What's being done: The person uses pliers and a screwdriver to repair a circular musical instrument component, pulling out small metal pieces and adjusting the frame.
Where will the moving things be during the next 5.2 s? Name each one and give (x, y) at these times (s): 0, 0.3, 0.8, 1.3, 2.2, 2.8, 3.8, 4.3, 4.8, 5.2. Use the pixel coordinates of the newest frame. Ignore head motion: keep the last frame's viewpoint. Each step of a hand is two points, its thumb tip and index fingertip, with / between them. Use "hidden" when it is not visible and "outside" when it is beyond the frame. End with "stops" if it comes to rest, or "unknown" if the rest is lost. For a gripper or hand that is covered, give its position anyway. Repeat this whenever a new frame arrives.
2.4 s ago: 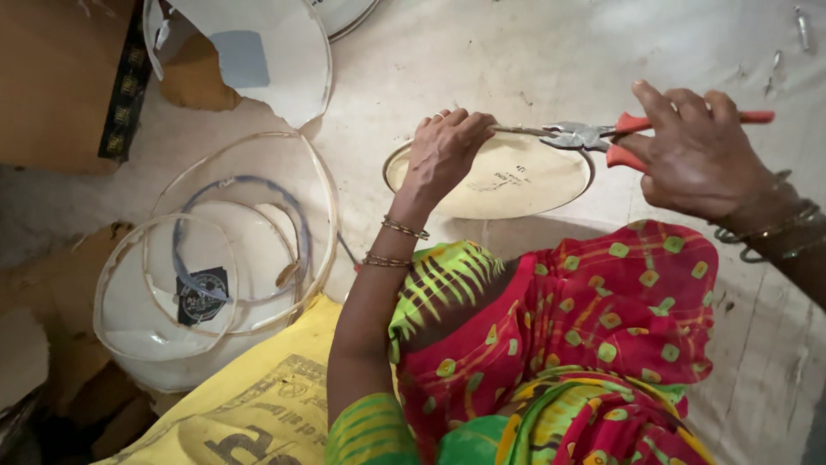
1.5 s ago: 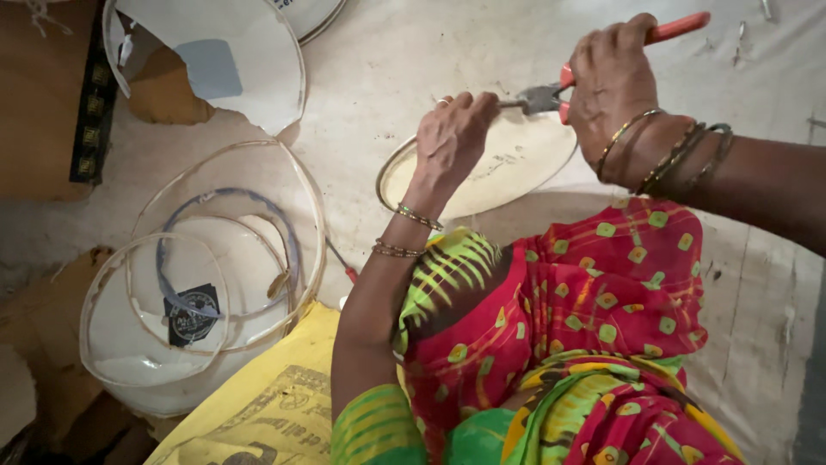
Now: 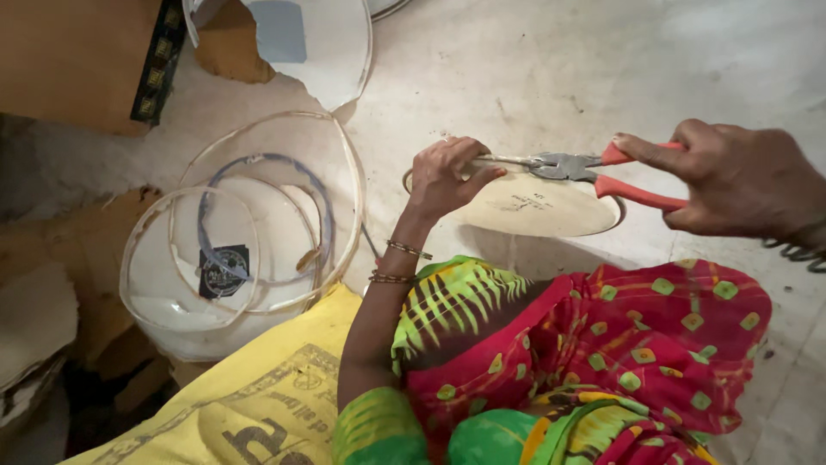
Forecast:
cream drumhead with metal rim: (516, 198) (515, 205) (506, 178) (512, 188) (506, 191) (503, 194) (502, 204) (503, 192) (500, 201) (506, 202)
red-handled pliers: (607, 173) (611, 166) (583, 146) (592, 159) (564, 160) (563, 148) (572, 171) (552, 154) (575, 141) (603, 131)
left hand: (506, 170)/(483, 158) (507, 174)/(486, 159) (502, 130)/(475, 124) (494, 156)/(472, 145) (468, 165)/(449, 151) (466, 167)/(446, 155) (473, 179)/(454, 164) (464, 164)/(444, 159) (481, 171)/(459, 161) (501, 173)/(476, 163)
right hand: (677, 209)/(624, 141) (681, 214)/(624, 139) (626, 172)/(620, 130) (652, 200)/(619, 138) (608, 189)/(581, 128) (625, 171)/(576, 113) (632, 207)/(592, 136) (600, 161)/(584, 137) (640, 136)/(652, 129) (661, 134)/(675, 130)

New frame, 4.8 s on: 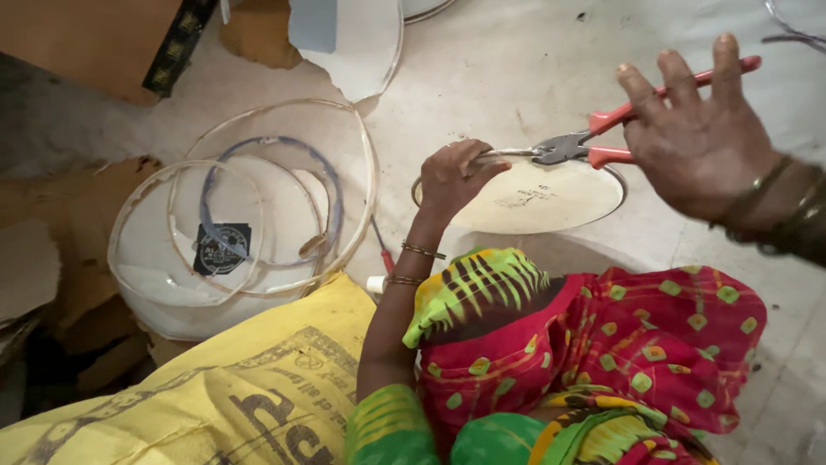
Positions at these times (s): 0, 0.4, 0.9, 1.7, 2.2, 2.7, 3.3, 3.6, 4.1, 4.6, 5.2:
cream drumhead with metal rim: (523, 195) (529, 197) (524, 198) (512, 199) (513, 203) (483, 196) (490, 139) (539, 114) (569, 161) (574, 108) (588, 85)
red-handled pliers: (600, 142) (623, 138) (607, 153) (567, 171) (572, 166) (606, 178) (636, 199) (646, 203) (599, 197) (632, 259) (594, 252)
left hand: (509, 165)/(488, 154) (527, 169)/(504, 157) (513, 169)/(491, 157) (474, 164)/(459, 154) (471, 173)/(460, 163) (415, 187)/(406, 181) (436, 157)/(435, 148) (498, 161)/(494, 152) (587, 146)/(553, 133) (548, 75)/(550, 83) (551, 69)/(554, 57)
right hand: (660, 140)/(670, 136) (677, 142)/(687, 141) (681, 158)/(675, 138) (621, 185)/(599, 151) (638, 207)/(607, 143) (603, 229)/(602, 192) (620, 217)/(620, 213) (625, 215)/(628, 216) (583, 255)/(586, 227) (615, 290)/(603, 250) (602, 281)/(566, 250)

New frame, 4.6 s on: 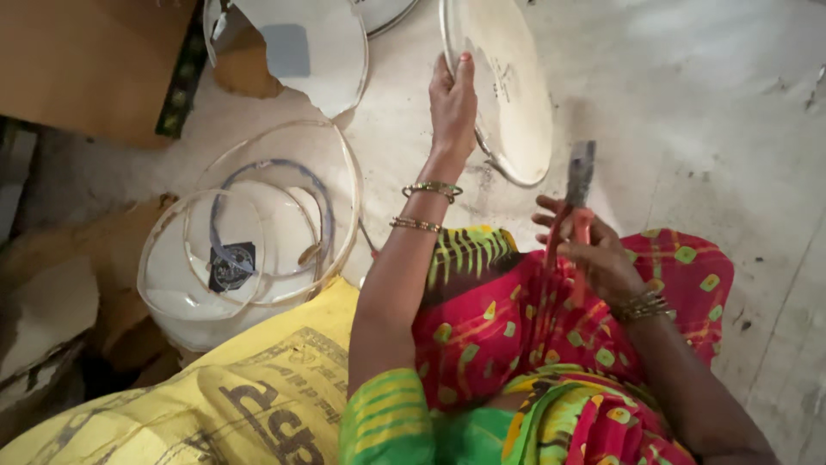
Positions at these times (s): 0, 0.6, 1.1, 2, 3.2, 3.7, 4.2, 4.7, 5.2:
cream drumhead with metal rim: (501, 83) (496, 58) (501, 51) (509, 53) (483, 58) (552, 58) (515, 76) (479, 80) (484, 81)
red-handled pliers: (573, 217) (531, 214) (535, 179) (527, 163) (527, 179) (622, 128) (744, 160) (766, 204) (766, 204)
left hand: (467, 57)/(475, 64) (457, 49)/(462, 39) (501, 43)/(492, 35) (510, 33)/(504, 30) (467, 26)/(434, 2) (508, 34)/(503, 34) (461, 38)/(460, 37) (444, 50)/(440, 50) (452, 35)/(450, 40)
right hand: (557, 249)/(548, 213) (540, 241)/(511, 217) (534, 202)/(518, 182) (529, 200)/(501, 165) (518, 208)/(508, 181) (605, 147)/(589, 118) (719, 163)/(739, 155) outside outside

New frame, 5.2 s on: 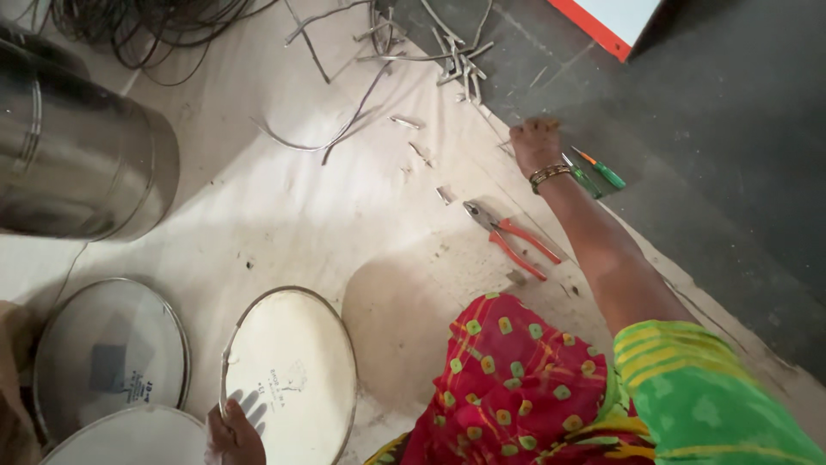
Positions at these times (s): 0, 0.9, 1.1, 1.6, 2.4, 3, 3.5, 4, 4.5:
cream drumhead with metal rim: (289, 381) (287, 359) (288, 360) (365, 408) (378, 414) (334, 434) (325, 442) (323, 447) (322, 449)
yellow-handled screwdriver: (532, 133) (324, 378) (327, 372) (387, 418) (329, 448) (314, 445) outside outside outside
left hand: (230, 400)/(236, 395) (281, 361)/(292, 358) (263, 387)/(267, 385) (293, 432)/(264, 423) (315, 428)/(294, 421) (304, 453)/(291, 445) (308, 447)/(298, 439) stops
right hand: (519, 139)/(517, 131) (328, 406)/(327, 361) (330, 381)/(330, 359) (412, 383)/(422, 374) (398, 353)/(377, 342) (390, 355)/(379, 346) (352, 412)/(335, 402) (353, 402)/(334, 400) (346, 400)/(334, 393)

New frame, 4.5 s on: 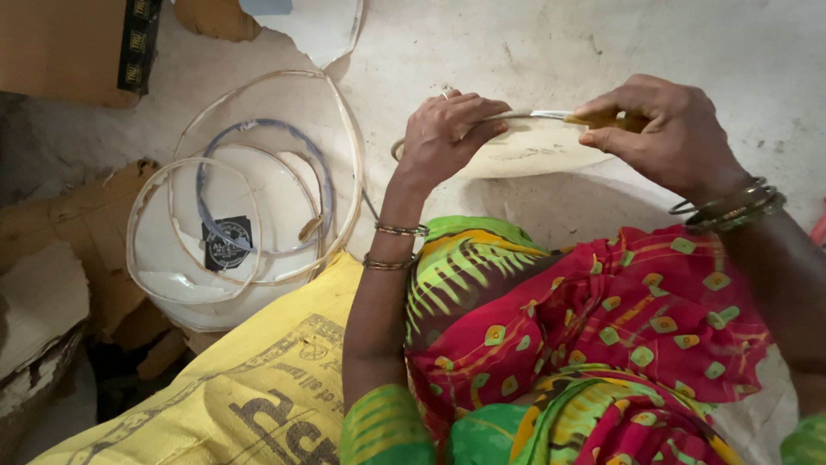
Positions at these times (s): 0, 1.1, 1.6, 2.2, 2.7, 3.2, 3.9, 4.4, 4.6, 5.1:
cream drumhead with metal rim: (514, 146) (512, 138) (507, 135) (510, 146) (526, 134) (525, 154) (493, 173) (493, 171) stops
yellow-handled screwdriver: (587, 120) (588, 109) (565, 98) (547, 139) (709, 97) (613, 147) (529, 176) (525, 176) (525, 175) (529, 170)
left hand: (506, 127)/(503, 110) (496, 109)/(494, 93) (494, 96)/(492, 85) (514, 108)/(513, 96) (499, 104)/(495, 90) (487, 139)/(478, 129) (471, 178)/(463, 166) (469, 175)/(460, 163) (469, 175)/(460, 163) (468, 165)/(462, 152)
right hand: (584, 140)/(581, 120) (595, 129)/(583, 104) (573, 113)/(570, 97) (563, 155)/(557, 135) (718, 113)/(710, 102) (609, 163)/(611, 140) (538, 196)/(535, 175) (534, 193)/(534, 174) (532, 191)/(534, 171) (528, 182)/(531, 165)

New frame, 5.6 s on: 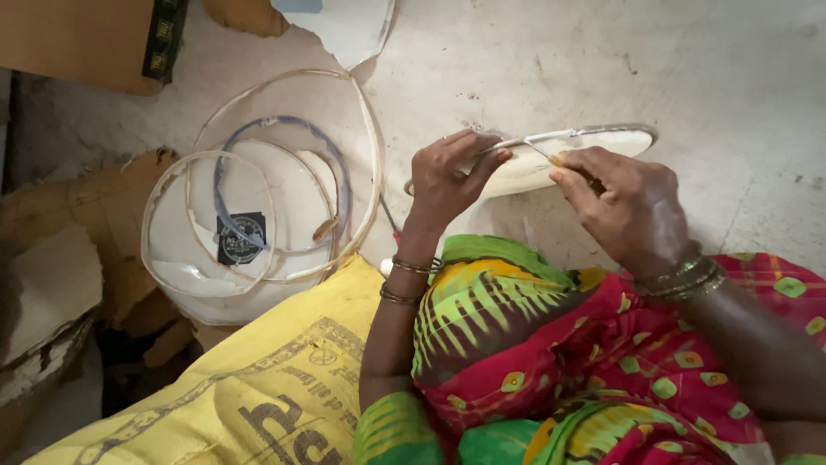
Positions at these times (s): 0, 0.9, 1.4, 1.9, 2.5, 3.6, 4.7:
cream drumhead with metal rim: (532, 163) (540, 179) (534, 187) (530, 182) (533, 189) (534, 196) (529, 208)
yellow-handled screwdriver: (559, 161) (586, 163) (580, 173) (575, 162) (589, 166) (562, 183) (548, 198)
left hand: (510, 154)/(499, 142) (525, 167)/(514, 152) (513, 181)/(503, 169) (509, 174)/(500, 161) (509, 181)/(499, 170) (505, 194)/(499, 179) (497, 206)/(493, 188)
right hand: (558, 174)/(561, 158) (589, 181)/(590, 165) (581, 188)/(577, 171) (575, 183)/(566, 161) (576, 186)/(565, 172) (577, 185)/(560, 178) (560, 196)/(540, 192)

